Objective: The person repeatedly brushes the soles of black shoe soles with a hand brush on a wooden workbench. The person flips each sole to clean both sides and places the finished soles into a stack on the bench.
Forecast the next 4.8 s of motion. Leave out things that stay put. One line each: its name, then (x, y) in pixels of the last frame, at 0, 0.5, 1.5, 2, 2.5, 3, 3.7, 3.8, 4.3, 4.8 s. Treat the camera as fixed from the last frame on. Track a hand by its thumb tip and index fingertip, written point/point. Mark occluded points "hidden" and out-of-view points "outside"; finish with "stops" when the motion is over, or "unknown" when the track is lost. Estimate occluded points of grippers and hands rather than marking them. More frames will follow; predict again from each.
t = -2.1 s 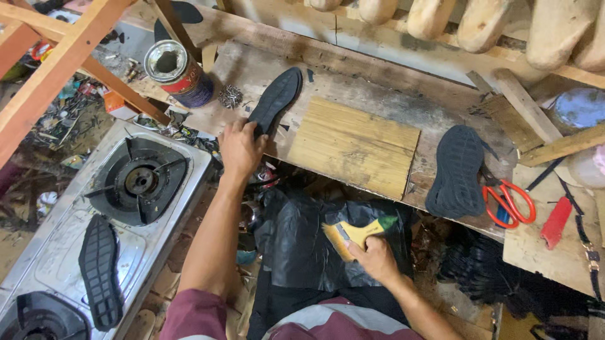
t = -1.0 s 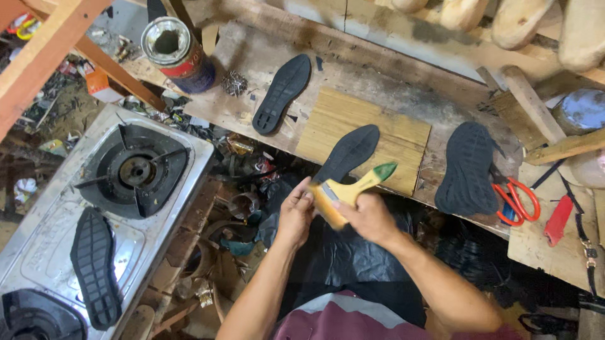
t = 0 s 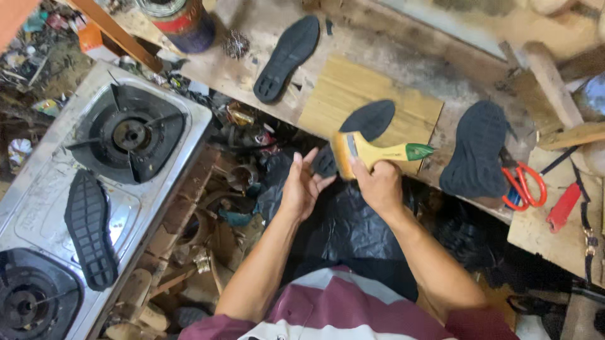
yellow brush with green handle tip: (371, 154) (349, 164) (387, 137) (362, 187) (411, 156) (362, 140) (406, 106) (405, 109) (348, 174) (358, 178)
black shoe sole: (357, 132) (358, 133) (349, 143) (352, 143) (342, 155) (344, 148) (352, 147) (352, 146) (351, 146) (347, 150)
left hand: (296, 156)/(317, 150) (305, 159)/(322, 152) (314, 165)/(319, 152) (313, 164)/(319, 148) (310, 163)/(317, 159) (312, 164)/(320, 156) (313, 163)/(321, 154) (312, 163)/(320, 154) (309, 164)/(315, 155) (305, 164)/(310, 153)
right hand: (345, 172)/(349, 170) (342, 173)/(347, 166) (366, 147)/(371, 158) (352, 199)/(349, 196) (386, 162)/(389, 159) (357, 156)/(368, 157) (387, 117)/(397, 122) (384, 120)/(395, 123) (349, 177)/(356, 181) (358, 195)/(370, 191)

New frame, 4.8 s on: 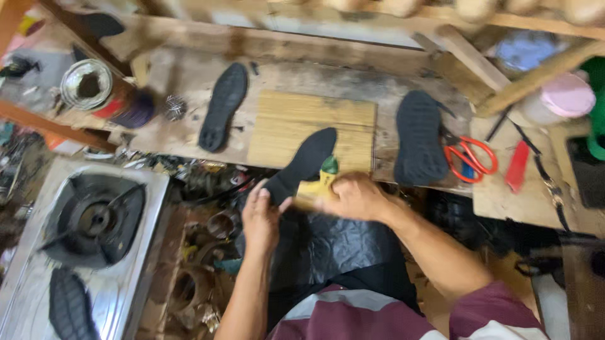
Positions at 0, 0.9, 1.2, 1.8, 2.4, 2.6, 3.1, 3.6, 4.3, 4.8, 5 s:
yellow brush with green handle tip: (320, 188) (309, 231) (329, 228) (341, 205) (363, 115) (329, 179) (345, 168) (318, 200) (323, 200) (318, 179) (344, 114)
black shoe sole: (302, 164) (420, 136) (417, 130) stops
black shoe sole: (223, 106) (223, 106) (223, 106) (280, 149) (313, 166) (315, 162) (319, 157) (323, 155) (325, 156) (328, 154) (316, 167)
left hand: (265, 190)/(269, 178) (448, 187)/(440, 172) (289, 137)/(283, 121) (261, 183)/(249, 166) (288, 200)/(285, 185) (288, 198)/(285, 182) (282, 192)/(291, 179) (273, 183)/(293, 173) (268, 180)/(292, 171) (307, 208)/(304, 180) (294, 194)/(293, 176)
right hand: (324, 204)/(335, 196) (324, 242)/(329, 234) (325, 236)/(328, 229) (332, 214)/(332, 205) (343, 125)/(353, 123) (321, 181)/(324, 178) (328, 181)/(332, 180) (312, 210)/(312, 199) (317, 214)/(320, 201) (312, 191)/(320, 184) (334, 127)/(348, 131)

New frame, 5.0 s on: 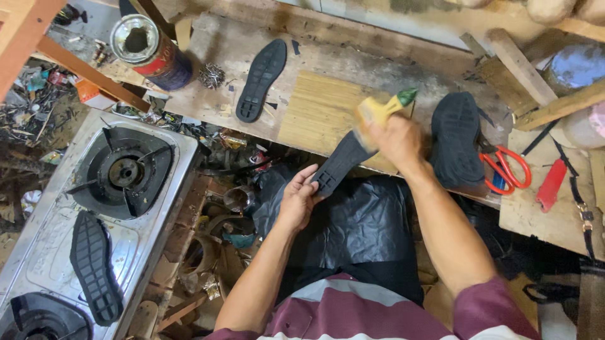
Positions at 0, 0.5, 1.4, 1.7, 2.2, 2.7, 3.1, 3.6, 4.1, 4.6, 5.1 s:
yellow brush with green handle tip: (380, 111) (338, 166) (381, 124) (398, 95) (314, 179) (384, 92) (361, 195) (360, 206) (359, 217) (345, 216) (374, 175)
black shoe sole: (342, 161) (347, 146) (326, 152) (336, 147) (343, 144) (340, 144) (333, 141) (466, 140) (460, 134) stops
black shoe sole: (261, 80) (261, 80) (261, 80) (261, 80) (261, 80) (261, 80) (261, 80) (261, 80) (261, 80) (262, 79) (332, 157)
left hand: (316, 184)/(317, 166) (293, 166)/(317, 155) (305, 164)/(309, 161) (307, 171)/(311, 167) (284, 167)/(315, 162) (304, 164)/(314, 159) (313, 164)/(311, 146) (458, 194)/(488, 175) (448, 185)/(463, 152) (255, 122)/(240, 100) (307, 185)/(296, 164)
right hand: (367, 123)/(381, 129) (330, 179)/(330, 166) (358, 133)/(361, 126) (382, 102)/(385, 109) (311, 187)/(320, 180) (374, 105)/(381, 109) (352, 208)/(351, 198) (344, 233)/(348, 238) (338, 231)/(352, 234) (337, 226)/(343, 223) (364, 182)/(362, 174)

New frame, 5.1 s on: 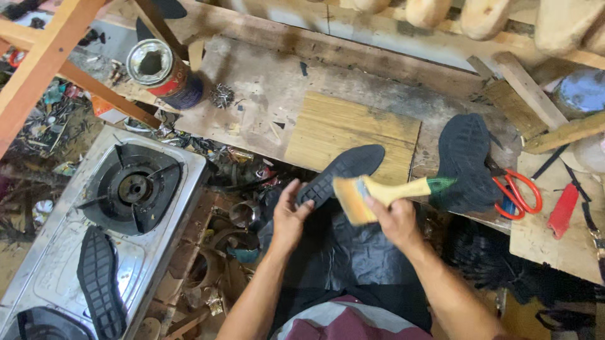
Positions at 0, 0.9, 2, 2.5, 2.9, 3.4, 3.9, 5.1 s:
yellow brush with green handle tip: (380, 195) (324, 68) (305, 132) (389, 104) (355, 165) (348, 194) (338, 206) (328, 219)
black shoe sole: (338, 176) (342, 174) (324, 180) (337, 161) (339, 157) (341, 157) (343, 160) (346, 165)
left hand: (313, 202)/(302, 181) (317, 200)/(312, 184) (310, 200)/(308, 183) (313, 193)/(311, 176) (300, 184)/(312, 173) (300, 183)/(318, 171) (301, 186)/(322, 174) (281, 183)/(319, 172)
right hand: (370, 201)/(369, 193) (320, 76)/(329, 70) (304, 144)/(306, 140) (374, 117)/(382, 119) (342, 179)/(351, 178) (339, 199)/(348, 199) (335, 211)/(341, 206) (328, 221)/(327, 207)

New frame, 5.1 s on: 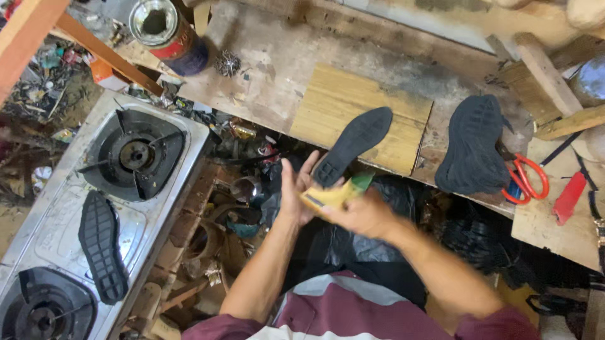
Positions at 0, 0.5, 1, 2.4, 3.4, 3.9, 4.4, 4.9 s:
yellow brush with green handle tip: (333, 196) (347, 145) (338, 174) (349, 165) (371, 163) stops
black shoe sole: (353, 144) (345, 144) (353, 145) (362, 140) (481, 133) (484, 155) (480, 165) (454, 159)
stack of black shoe soles: (474, 147) (474, 147) (474, 147) (474, 147) (474, 147) (474, 147) (474, 147) (449, 165)
left hand: (285, 160)/(324, 151) (303, 166)/(322, 157) (289, 163)/(320, 153) (302, 168)/(323, 168) (432, 135)/(438, 115) (477, 196)/(493, 184) (460, 180)/(467, 165) (437, 149)/(432, 154)
right hand: (330, 200)/(330, 186) (338, 158)/(341, 155) (329, 187)/(329, 176) (341, 174)/(341, 165) (368, 214)/(372, 208) (434, 242)/(434, 235) (457, 207)/(496, 193) (483, 176)/(480, 164)

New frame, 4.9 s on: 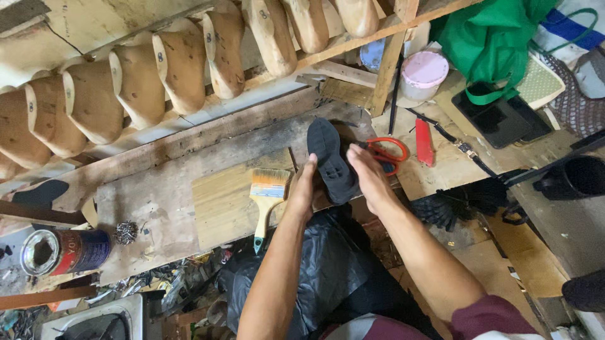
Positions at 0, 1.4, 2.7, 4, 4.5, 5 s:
black shoe sole: (330, 157) (326, 261) outside outside outside outside
stack of black shoe soles: (332, 162) (325, 262) (587, 242) (601, 252) outside outside
left hand: (311, 160)/(320, 162) (342, 285)/(334, 263) (377, 293)/(385, 286) (366, 290)/(375, 281) (366, 293)/(374, 282) (371, 290)/(381, 280)
right hand: (351, 154)/(351, 145) (340, 303)/(353, 244) outside (520, 263)/(573, 282) (571, 330)/outside (590, 316)/outside

